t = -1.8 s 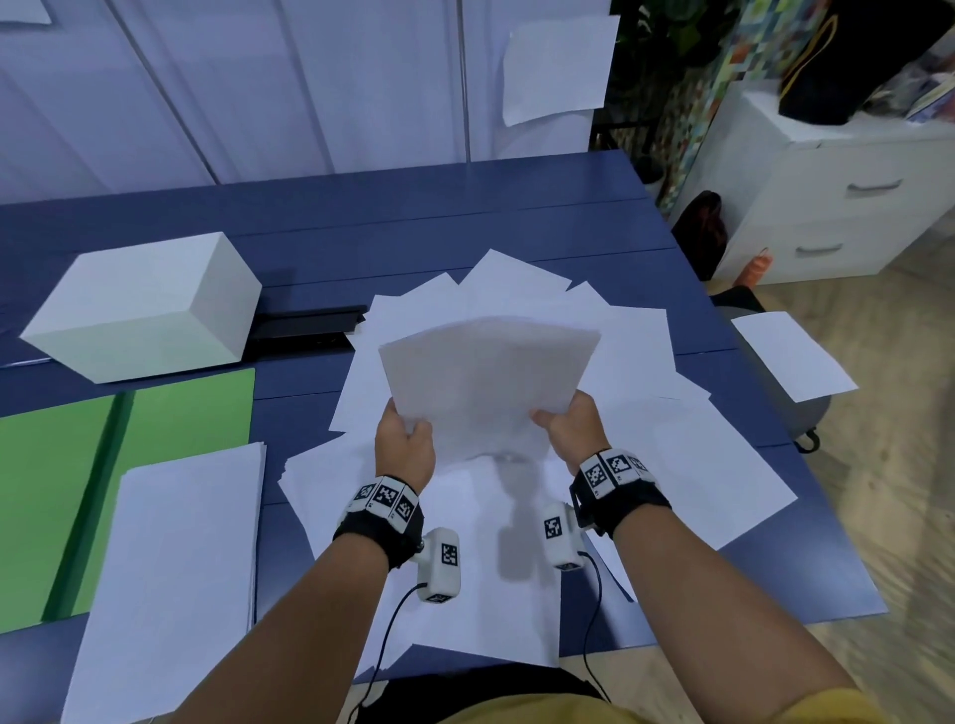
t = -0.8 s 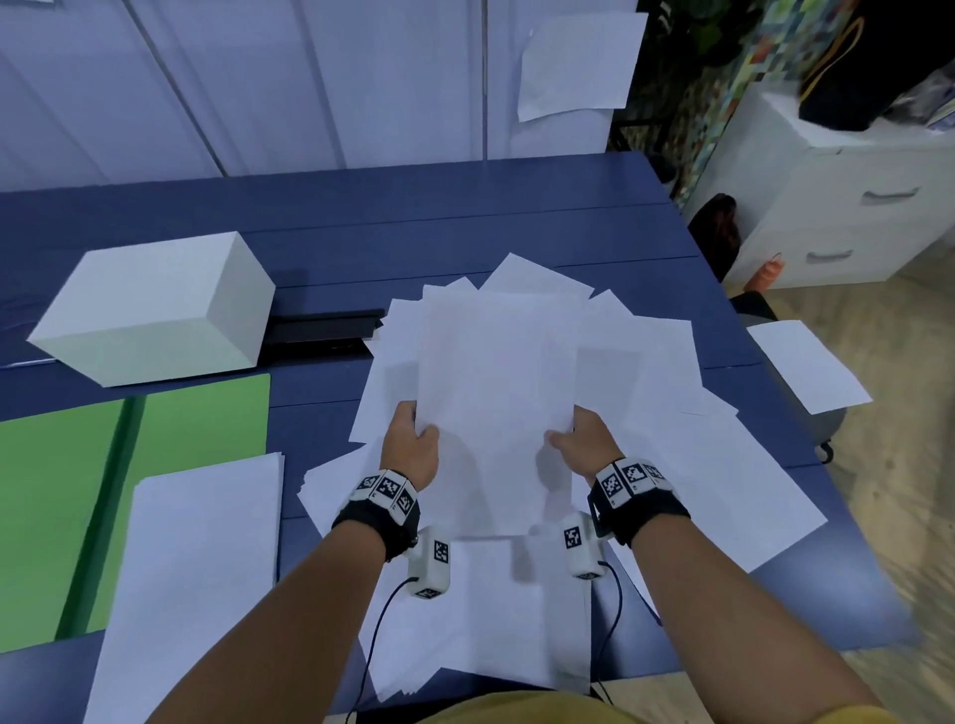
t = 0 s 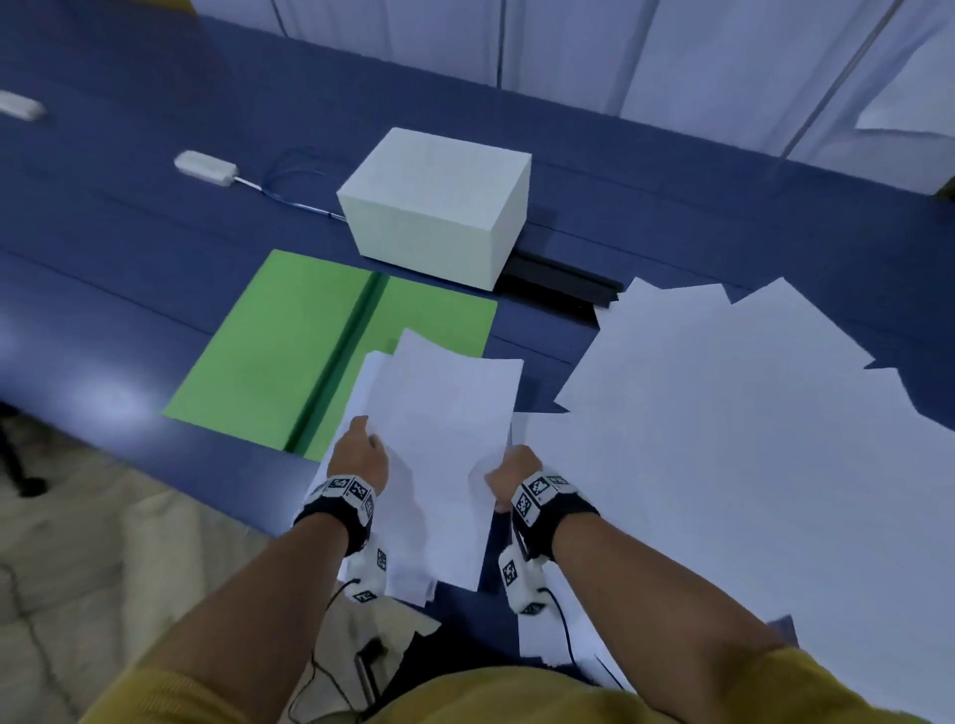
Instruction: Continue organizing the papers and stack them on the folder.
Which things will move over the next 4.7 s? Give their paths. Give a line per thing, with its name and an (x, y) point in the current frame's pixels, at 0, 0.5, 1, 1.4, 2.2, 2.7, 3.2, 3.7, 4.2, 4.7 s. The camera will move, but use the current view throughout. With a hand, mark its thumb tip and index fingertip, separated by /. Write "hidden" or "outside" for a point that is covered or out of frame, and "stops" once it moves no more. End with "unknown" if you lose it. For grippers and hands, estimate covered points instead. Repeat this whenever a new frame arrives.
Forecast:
bunch of white paper sheets: (437, 455) (399, 465) (408, 453) stops
bunch of white paper sheets: hidden hidden hidden hidden hidden (772, 491) (772, 471) (791, 522) (781, 558) (764, 571)
left hand: (369, 434)/(362, 415) (337, 458)/(324, 439) (345, 459)/(332, 438) (491, 437)/(487, 410) (671, 547)/(616, 475) (707, 515)/(695, 499) (722, 505)/(723, 515) (742, 546)/(740, 549) (622, 457)/(597, 399) (627, 460)/(613, 426)
right hand: (490, 482)/(498, 474) (459, 484)/(479, 461) (452, 486)/(476, 471) (681, 505)/(707, 498) (842, 593)/(908, 600) (806, 592)/(844, 583) (855, 568)/(854, 559) (821, 548)/(822, 553) (835, 616)/(831, 605) (823, 624)/(820, 614)

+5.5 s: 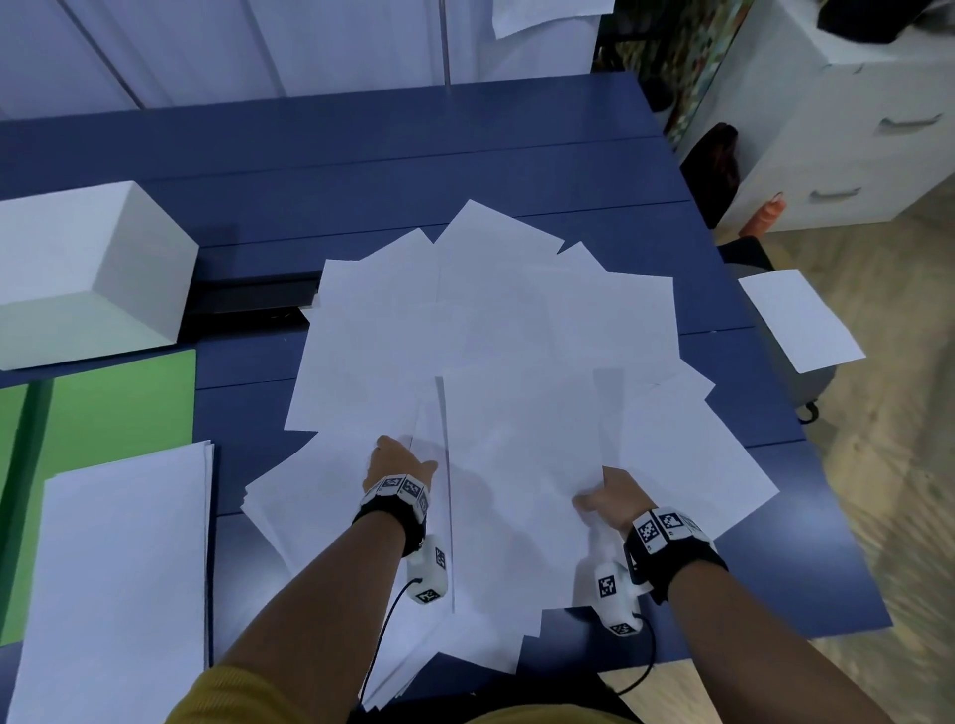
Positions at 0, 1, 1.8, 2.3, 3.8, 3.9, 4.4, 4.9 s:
bunch of white paper sheets: (525, 485) (527, 477) (497, 487) (492, 477) (585, 502) (588, 506) (501, 441) (436, 418)
left hand: (435, 462)/(392, 450) (435, 454)/(428, 459) (424, 438)/(437, 436) (453, 466)/(448, 455) (524, 469)/(504, 412) (527, 470)/(508, 415) (430, 431)/(432, 417) (377, 418)/(374, 397)
right hand: (576, 505)/(577, 491) (575, 506)/(568, 491) (527, 471)/(538, 480) (560, 439)/(584, 439) (609, 381)/(611, 394) (610, 367)/(612, 382) (581, 300)/(576, 305) (473, 419)/(485, 387)

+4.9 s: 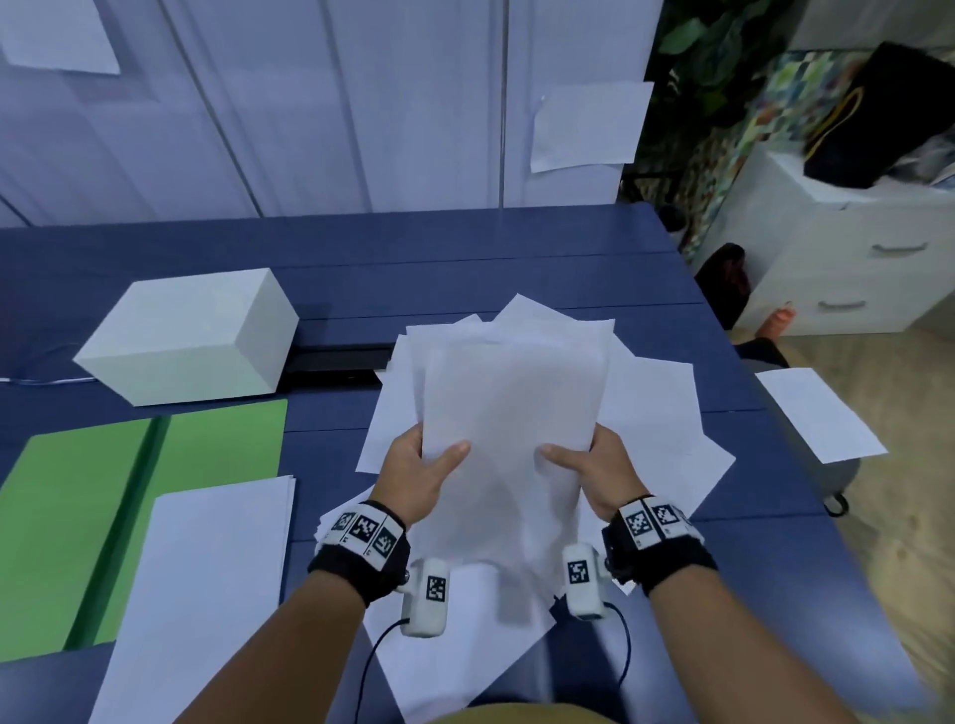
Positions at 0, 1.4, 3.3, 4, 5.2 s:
bunch of white paper sheets: (507, 448) (515, 472) (201, 608) (206, 601) (206, 601)
left hand: (464, 443)/(462, 428) (454, 471)/(445, 469) (128, 614)/(117, 606) (171, 592)/(131, 571) (405, 574)/(392, 582)
right hand: (536, 451)/(544, 429) (557, 486)/(561, 473) (276, 597)/(270, 597) (303, 565)/(322, 535) (534, 556)/(535, 535)

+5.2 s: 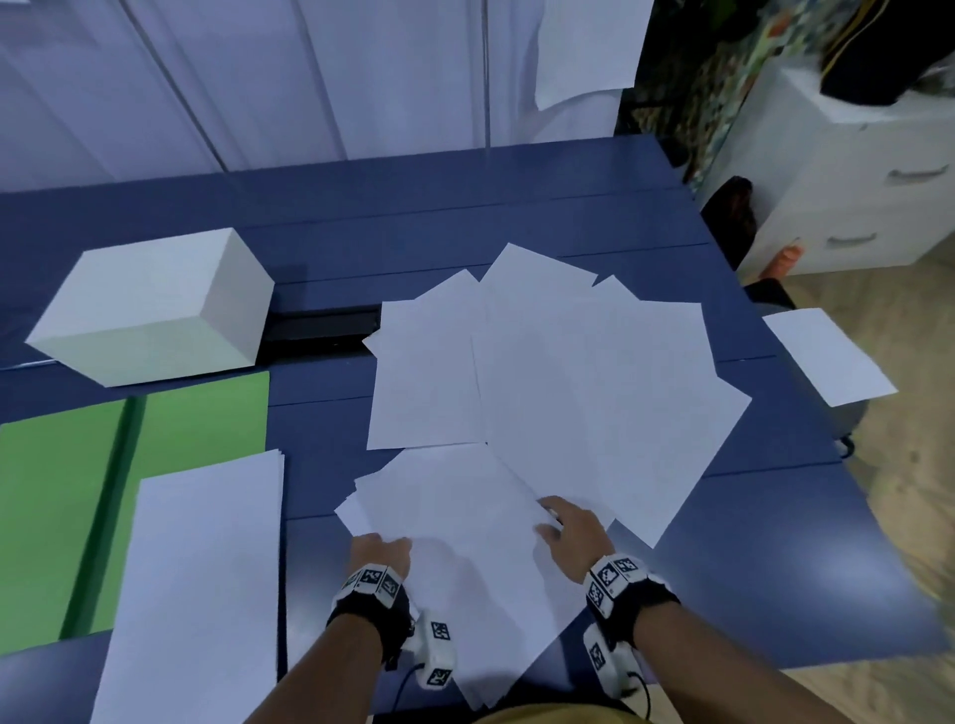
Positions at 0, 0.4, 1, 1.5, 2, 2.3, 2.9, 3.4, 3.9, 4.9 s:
bunch of white paper sheets: (466, 545) (502, 538) (513, 532) (507, 532) (517, 527) (522, 484) (521, 517) (549, 552) (546, 559) (518, 453)
left hand: (405, 547)/(393, 555) (449, 502)/(447, 515) (432, 483)/(420, 454) (452, 534)/(424, 519) (463, 540)/(463, 537) (465, 521)/(471, 500) (449, 516)/(439, 489) (448, 538)/(421, 514) (440, 528)/(437, 521) (433, 433)/(456, 442)
right hand: (538, 522)/(539, 500) (554, 525)/(560, 525) (575, 546)/(601, 551) (563, 538)/(580, 544) (572, 528)/(584, 535) (572, 516)/(596, 488) (588, 506)/(589, 501) (615, 538)/(625, 525) (612, 545)/(616, 531) (586, 452)/(587, 428)

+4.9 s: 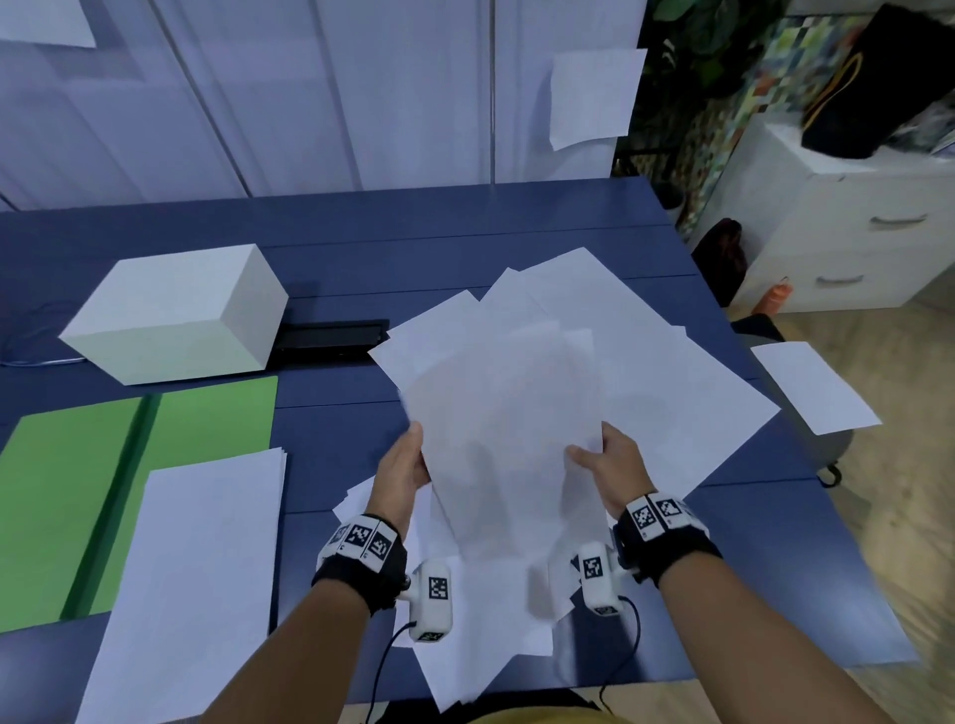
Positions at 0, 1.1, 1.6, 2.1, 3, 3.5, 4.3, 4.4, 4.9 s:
bunch of white paper sheets: (504, 448) (499, 429) (502, 429) (507, 435) (515, 443) (421, 419) (219, 574) stops
left hand: (427, 423)/(448, 434) (437, 446)/(423, 426) (435, 469)/(432, 444) (434, 462)/(437, 435) (443, 471)/(456, 461) (341, 445)/(352, 438) (127, 587)/(125, 576) (118, 593)/(121, 582) (133, 601)/(118, 587)
right hand: (569, 452)/(570, 430) (554, 448)/(551, 429) (552, 462)/(550, 444) (548, 450)/(552, 432) (550, 466)/(553, 448) (478, 425)/(491, 437) (284, 558)/(283, 546) (283, 557)/(281, 547) (270, 548)/(276, 544)

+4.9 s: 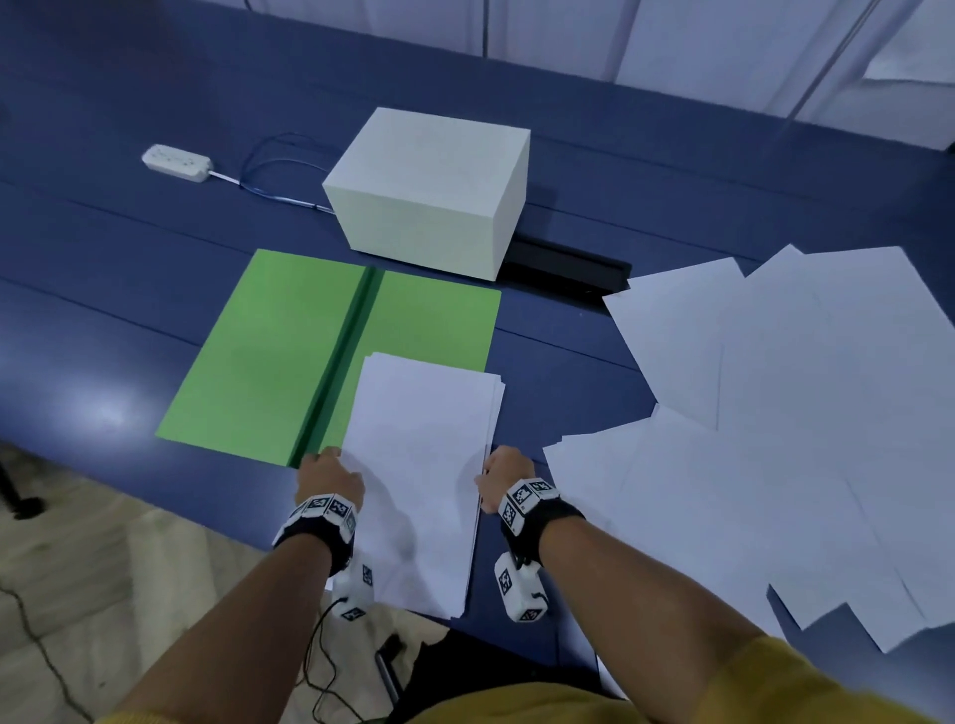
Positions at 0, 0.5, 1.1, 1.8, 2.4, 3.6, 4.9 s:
bunch of white paper sheets: (416, 478) (393, 470) stops
bunch of white paper sheets: hidden (646, 534) (672, 553) (675, 569) (686, 559) (701, 576) (705, 584)
left hand: (350, 476)/(334, 454) (550, 480)/(528, 460) (655, 533)/(607, 500) (652, 549)/(608, 527) (650, 564)/(642, 546) (621, 543)/(566, 533) (636, 544)/(614, 533)
right hand: (479, 478)/(484, 476) (702, 500)/(737, 493) (738, 560)/(771, 545) (735, 585)/(764, 597) (748, 564)/(775, 539) (773, 594)/(771, 577) (767, 599)/(767, 586)

